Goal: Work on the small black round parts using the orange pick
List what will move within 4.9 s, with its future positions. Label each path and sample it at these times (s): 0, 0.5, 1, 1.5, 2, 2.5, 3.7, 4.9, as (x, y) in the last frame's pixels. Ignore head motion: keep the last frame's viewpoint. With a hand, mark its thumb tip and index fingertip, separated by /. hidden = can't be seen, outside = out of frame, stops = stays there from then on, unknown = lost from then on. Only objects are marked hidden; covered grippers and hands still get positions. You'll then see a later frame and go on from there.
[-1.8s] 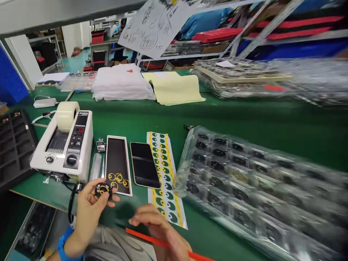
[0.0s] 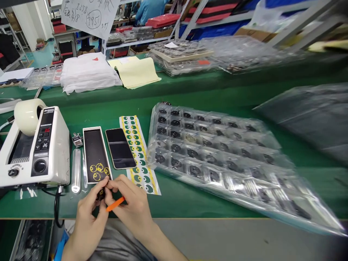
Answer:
orange pick: (120, 202) (116, 200) (115, 205) (116, 214) (124, 210) (114, 219) (91, 123) (174, 101)
black round watch case: (101, 194) (97, 191) (99, 191) (95, 190) (89, 189) (90, 189) hidden hidden
yellow ring-shaped adhesive backing: (98, 190) (96, 191) (96, 194) (96, 198) (89, 193) hidden (99, 168) (99, 168)
left hand: (102, 201)/(108, 178) (96, 195)/(99, 177) (97, 197)/(101, 178) (91, 196)/(95, 180) (86, 192)/(88, 177) (87, 191)/(88, 177) unknown
right hand: (111, 186)/(107, 193) (105, 183)/(99, 188) (107, 190)/(106, 200) (104, 205)/(105, 212) (103, 201)/(105, 207) (96, 199)/(92, 208) (93, 124)/(94, 134) (168, 105)/(171, 102)

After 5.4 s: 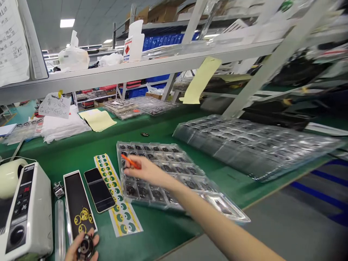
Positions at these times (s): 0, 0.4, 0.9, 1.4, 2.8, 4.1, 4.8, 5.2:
orange pick: (131, 162) (113, 239) (108, 255) outside (116, 259) (102, 233) (91, 236) (86, 247)
black round watch case: hidden hidden (89, 239) (91, 244) (80, 246) (81, 247) (77, 244) (76, 243)
black round back cover: hidden (98, 245) (93, 255) outside outside (86, 256) hidden hidden
right hand: (123, 171)/(128, 170) (98, 250)/(107, 249) outside/(98, 255) (104, 256)/outside (96, 256)/outside (86, 236)/(85, 249) (87, 234)/(81, 243) (84, 237)/(81, 243)

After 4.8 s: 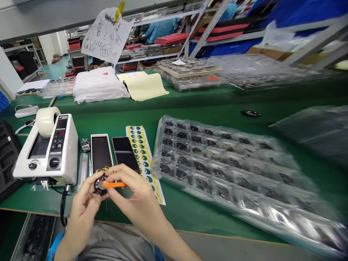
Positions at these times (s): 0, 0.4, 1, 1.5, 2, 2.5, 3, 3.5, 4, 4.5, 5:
orange pick: (115, 185) (108, 190) (114, 176) (128, 233) (111, 214) (115, 217) (114, 215) (114, 214) (115, 213) (126, 217) (125, 215)
black round watch case: (101, 186) (99, 184) (101, 185) (95, 190) (97, 193) stops
black round back cover: hidden hidden hidden (86, 191) (96, 190) (98, 194) stops
left hand: (99, 189)/(101, 172) (99, 184)/(99, 176) (104, 182)/(104, 179) (96, 187)/(89, 190) (98, 192)/(98, 188) (100, 199)/(102, 189) (99, 198)/(101, 189) (99, 197)/(102, 188) (101, 192)/(100, 192) (104, 195)/(101, 197) (105, 195)/(99, 200)
right hand: (112, 182)/(105, 186) (108, 183)/(104, 186) (106, 180)/(109, 187) (113, 197)/(108, 199) (106, 191)/(100, 190) (107, 196)/(102, 195) (107, 195)/(102, 194) (106, 194)/(100, 194) (108, 192)/(104, 191) (112, 192)/(106, 199) (107, 195)/(112, 209)

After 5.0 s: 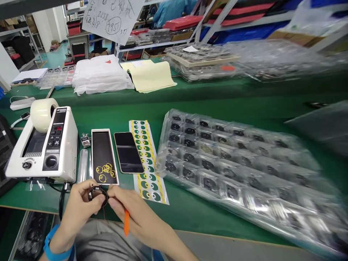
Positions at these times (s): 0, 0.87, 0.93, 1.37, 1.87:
orange pick: (127, 219) (130, 199) (128, 201) (140, 208) (127, 198)
black round watch case: (98, 196) (101, 197) (100, 200) (106, 197) (105, 201)
black round back cover: (98, 194) (101, 196) (100, 199) (105, 197) (105, 200)
piece of clear tape: hidden (40, 183) (40, 183) (37, 187) (76, 211)
left hand: (105, 196)/(99, 201) (93, 202)/(105, 190) (92, 206)/(103, 194) (34, 187)/(41, 195) (62, 202)/(65, 222)
right hand: (108, 197)/(113, 211) (106, 194)/(105, 208) (105, 196)/(104, 209) (114, 200)/(113, 211) (117, 200)/(114, 211)

